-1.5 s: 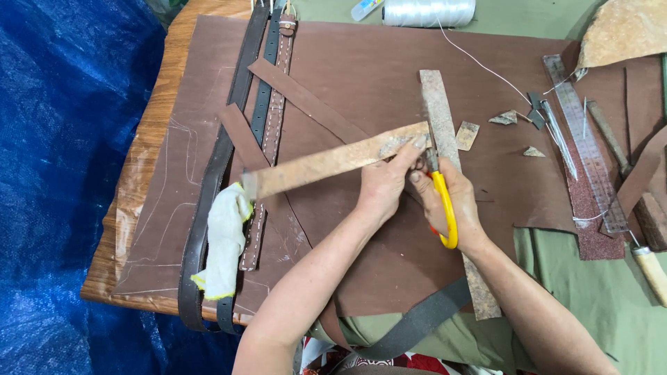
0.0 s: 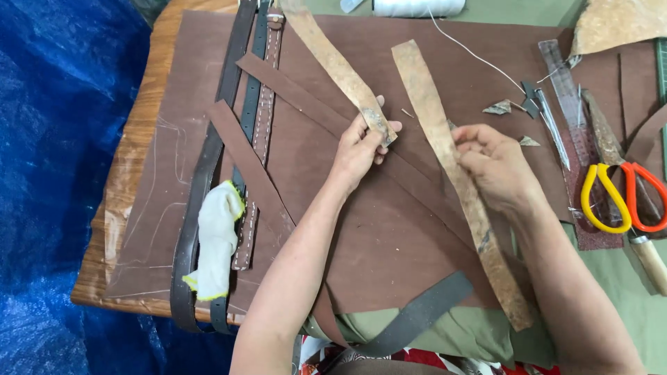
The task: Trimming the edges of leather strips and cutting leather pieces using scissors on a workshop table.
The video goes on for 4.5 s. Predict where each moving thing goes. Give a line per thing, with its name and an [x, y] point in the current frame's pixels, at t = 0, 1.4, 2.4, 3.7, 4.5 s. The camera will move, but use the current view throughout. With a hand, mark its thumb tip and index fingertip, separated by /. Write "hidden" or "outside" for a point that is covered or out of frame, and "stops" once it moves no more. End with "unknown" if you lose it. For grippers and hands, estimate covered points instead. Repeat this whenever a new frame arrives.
shorter mottled tan leather strip: [339, 68] [286, 54] [339, 54] [351, 50] [360, 51]
longer mottled tan leather strip: [460, 182] [432, 201] hidden [440, 209] [439, 207]
left hand: [382, 134]/[385, 105] [366, 112]/[357, 107] [370, 111]/[373, 100] [377, 114]/[379, 106] [388, 122]/[385, 113]
right hand: [464, 159]/[455, 138] [425, 192]/[429, 180] [383, 129]/[385, 119] [397, 120]/[403, 109] [398, 120]/[404, 111]

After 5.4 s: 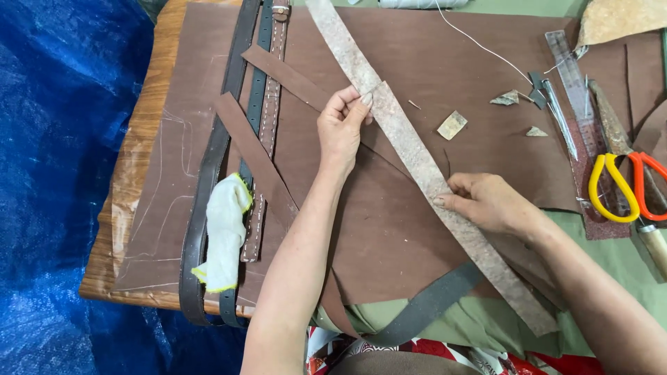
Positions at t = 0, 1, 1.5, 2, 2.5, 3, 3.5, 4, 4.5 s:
scissors with yellow and orange handles: [621, 156] [621, 156] [621, 156] [621, 156] [621, 156] [621, 156] [626, 151] [666, 129] [598, 66]
shorter mottled tan leather strip: [342, 44] [345, 46] [377, 35] [398, 53] [422, 49] [424, 1] stops
longer mottled tan leather strip: [446, 206] [447, 205] [451, 208] [470, 232] [471, 226] [454, 213] [452, 208] [458, 215] [504, 169]
left hand: [368, 96]/[364, 88] [355, 97]/[350, 89] [372, 99]/[367, 90] [398, 121]/[393, 113] [397, 121]/[389, 116] [390, 114]/[387, 126] [383, 109]/[381, 119] [403, 119]/[397, 110] [459, 6]/[457, 10]
right hand: [441, 196]/[446, 192] [442, 198]/[437, 189] [446, 183]/[446, 172] [417, 127]/[416, 108] [432, 118]/[436, 103] [579, 130]/[575, 120] [610, 177]/[629, 150] [619, 153]/outside [520, 130]/[510, 58]

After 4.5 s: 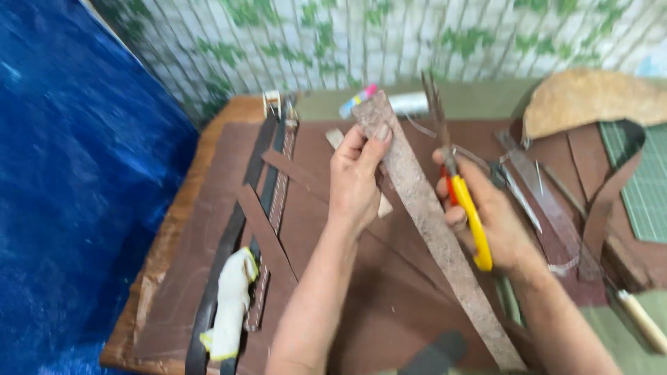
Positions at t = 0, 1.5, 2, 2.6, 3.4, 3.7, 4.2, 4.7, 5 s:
scissors with yellow and orange handles: [451, 172] [432, 170] [441, 178] [439, 184] [441, 186] [449, 185] [449, 187] [453, 188] [454, 189]
longer mottled tan leather strip: [438, 237] [425, 227] [426, 229] [424, 233] [421, 235] [429, 236] [428, 237] [432, 241] [432, 242]
left hand: [385, 132]/[387, 133] [406, 141]/[391, 158] [410, 142]/[390, 162] [411, 144]/[391, 163] [414, 147]/[396, 164] [420, 149]/[396, 168] [419, 149]/[393, 169] [426, 154]/[415, 165] [425, 154]/[414, 164]
right hand: [448, 208]/[437, 158] [439, 226]/[421, 166] [437, 219]/[422, 197] [426, 219]/[433, 222] [430, 220]/[430, 218] [434, 216]/[444, 225] [427, 215]/[449, 228] [438, 213]/[436, 219] [436, 210]/[436, 225]

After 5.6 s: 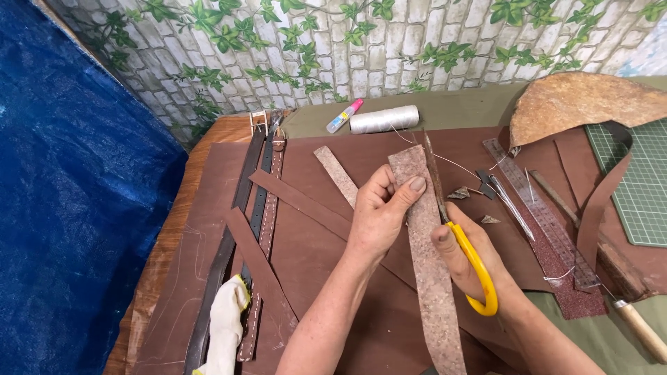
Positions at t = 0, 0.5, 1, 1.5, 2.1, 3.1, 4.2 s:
longer mottled tan leather strip: [431, 271] [427, 271] [431, 271] [428, 272] [427, 272] [425, 272] [407, 232]
left hand: [420, 179]/[410, 190] [418, 178]/[407, 188] [425, 179]/[414, 191] [426, 180]/[415, 191] [428, 181]/[416, 191] [430, 184]/[414, 196] [333, 159]/[370, 145]
right hand: [434, 228]/[429, 213] [432, 226]/[431, 231] [431, 223]/[435, 228] [430, 224]/[430, 219] [433, 224]/[430, 206] [443, 221]/[435, 211] [407, 251]/[415, 210]

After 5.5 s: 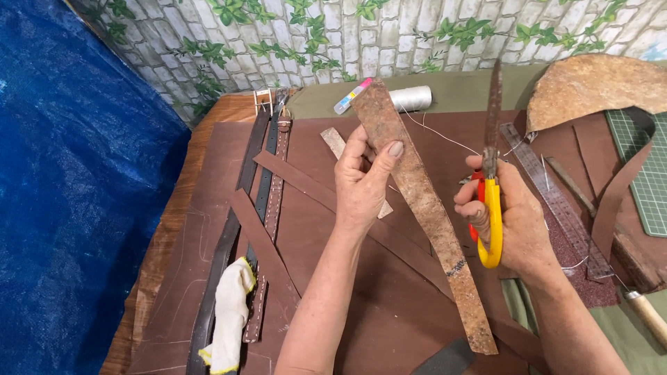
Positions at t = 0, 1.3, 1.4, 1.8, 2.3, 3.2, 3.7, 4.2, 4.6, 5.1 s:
scissors with yellow and orange handles: [490, 174] [475, 185] [475, 184] [468, 184] [452, 204] [427, 228] [440, 224] [413, 223] [410, 227] [411, 228]
longer mottled tan leather strip: [434, 214] [404, 180] [383, 166] [362, 158] [342, 161] [321, 166] [376, 177] [351, 166] [359, 167] [369, 175]
left hand: [397, 147]/[388, 123] [381, 144]/[370, 125] [355, 135]/[340, 115] [336, 127]/[322, 111] [295, 123]/[278, 105] [277, 129]/[242, 116] [340, 133]/[343, 122] [320, 131]/[315, 115] [334, 135]/[330, 119] [342, 136]/[337, 122]
right hand: [466, 196]/[466, 166] [448, 207]/[452, 179] [447, 205]/[452, 178] [442, 204]/[448, 178] [442, 230]/[433, 200] [415, 258]/[411, 228] [417, 247]/[418, 211] [404, 253]/[400, 207] [403, 257]/[395, 216] [400, 260]/[395, 222]

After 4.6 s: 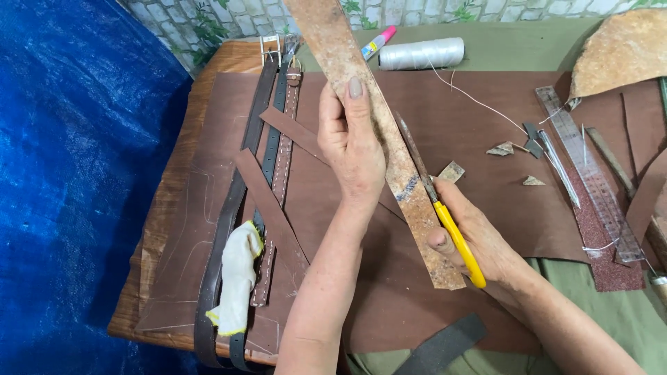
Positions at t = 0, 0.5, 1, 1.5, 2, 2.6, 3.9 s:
longer mottled tan leather strip: [382, 130] [393, 139] [399, 138] [401, 140] [405, 141] [408, 142] [419, 148]
left hand: [357, 89]/[353, 70] [365, 92]/[359, 74] [376, 98]/[370, 81] [376, 99]/[361, 74] [379, 103]/[365, 78] [380, 104]/[364, 80] [395, 109]/[382, 84]
right hand: [425, 234]/[416, 187] [421, 236]/[415, 193] [427, 227]/[417, 197] [426, 230]/[418, 200] [426, 218]/[424, 201] [429, 229]/[423, 199] [433, 213]/[433, 197]

